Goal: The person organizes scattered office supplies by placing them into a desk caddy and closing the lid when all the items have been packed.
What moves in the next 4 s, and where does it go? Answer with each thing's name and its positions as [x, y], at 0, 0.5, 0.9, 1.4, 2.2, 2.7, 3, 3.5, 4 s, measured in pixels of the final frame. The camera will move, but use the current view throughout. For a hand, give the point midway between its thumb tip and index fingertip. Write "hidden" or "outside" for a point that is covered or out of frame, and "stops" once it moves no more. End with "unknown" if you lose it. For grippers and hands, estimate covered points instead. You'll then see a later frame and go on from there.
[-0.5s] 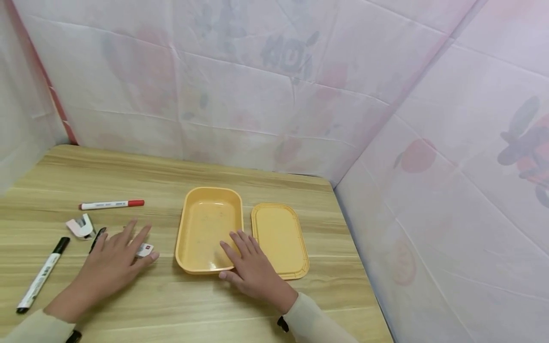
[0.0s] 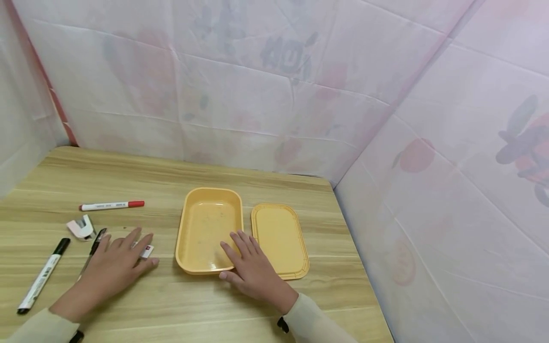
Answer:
small white eraser: [144, 252] [144, 252] [143, 254] [142, 253] [154, 237] [179, 232] [189, 233] [201, 237] [206, 239]
left hand: [157, 250] [153, 255] [151, 257] [149, 256] [161, 237] [187, 233] [195, 234] [208, 238] [213, 241]

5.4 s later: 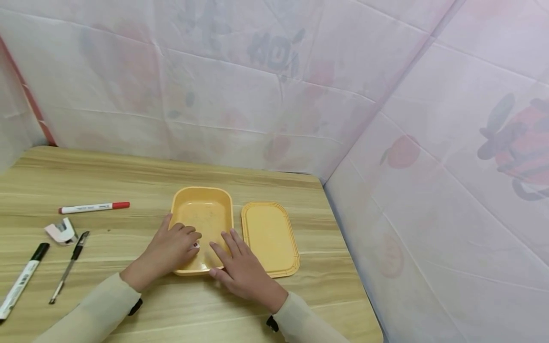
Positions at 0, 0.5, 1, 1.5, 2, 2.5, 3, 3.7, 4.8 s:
left hand: [201, 246] [200, 243] [192, 234] [179, 230] [163, 229] [143, 231] [112, 223] [83, 223] [71, 228]

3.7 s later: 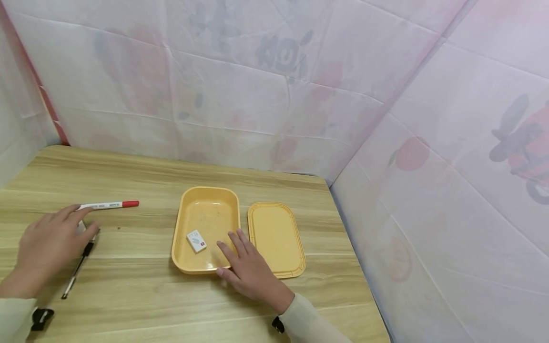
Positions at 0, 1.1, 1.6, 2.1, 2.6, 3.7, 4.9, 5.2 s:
pink and white mini stapler: [81, 228] [81, 228] [78, 229] [76, 229] [81, 223] [139, 214] [193, 228] [201, 235]
left hand: [95, 220] [84, 226] [82, 226] [82, 228] [87, 220] [150, 212] [204, 227] [212, 235]

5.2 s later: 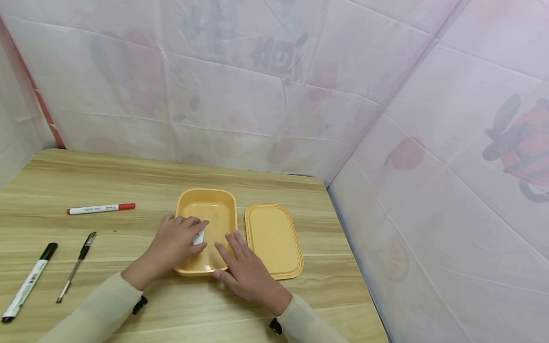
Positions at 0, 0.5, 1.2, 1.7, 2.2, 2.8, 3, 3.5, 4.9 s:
pink and white mini stapler: [197, 236] [207, 244] [213, 248] stops
left hand: [209, 237] [218, 246] [226, 247] [225, 248] [226, 245] [221, 242] [219, 240] [202, 235] [100, 239]

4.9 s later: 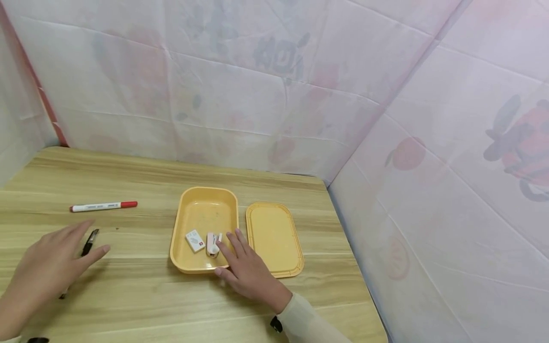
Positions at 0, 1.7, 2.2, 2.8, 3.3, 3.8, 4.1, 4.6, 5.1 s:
white marker with black cap: hidden [35, 277] [37, 275] [39, 273] [59, 258] [84, 253] [99, 246] [121, 239] [135, 232]
left hand: [103, 236] [45, 256] unknown

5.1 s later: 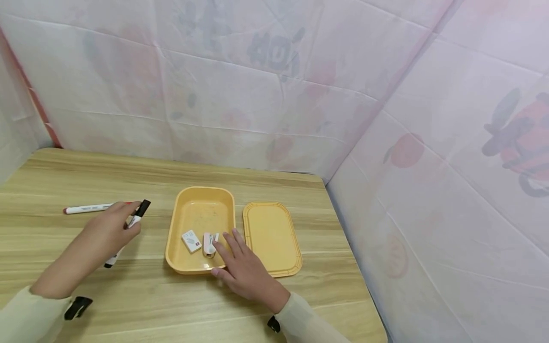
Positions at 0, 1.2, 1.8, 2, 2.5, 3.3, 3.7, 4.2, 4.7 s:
white marker with black cap: [128, 233] [168, 231] [182, 231] [186, 231] [193, 237] [198, 241] stops
left hand: [143, 215] [181, 213] [191, 209] [195, 210] [201, 216] [204, 223] [204, 224] [205, 222] [199, 220]

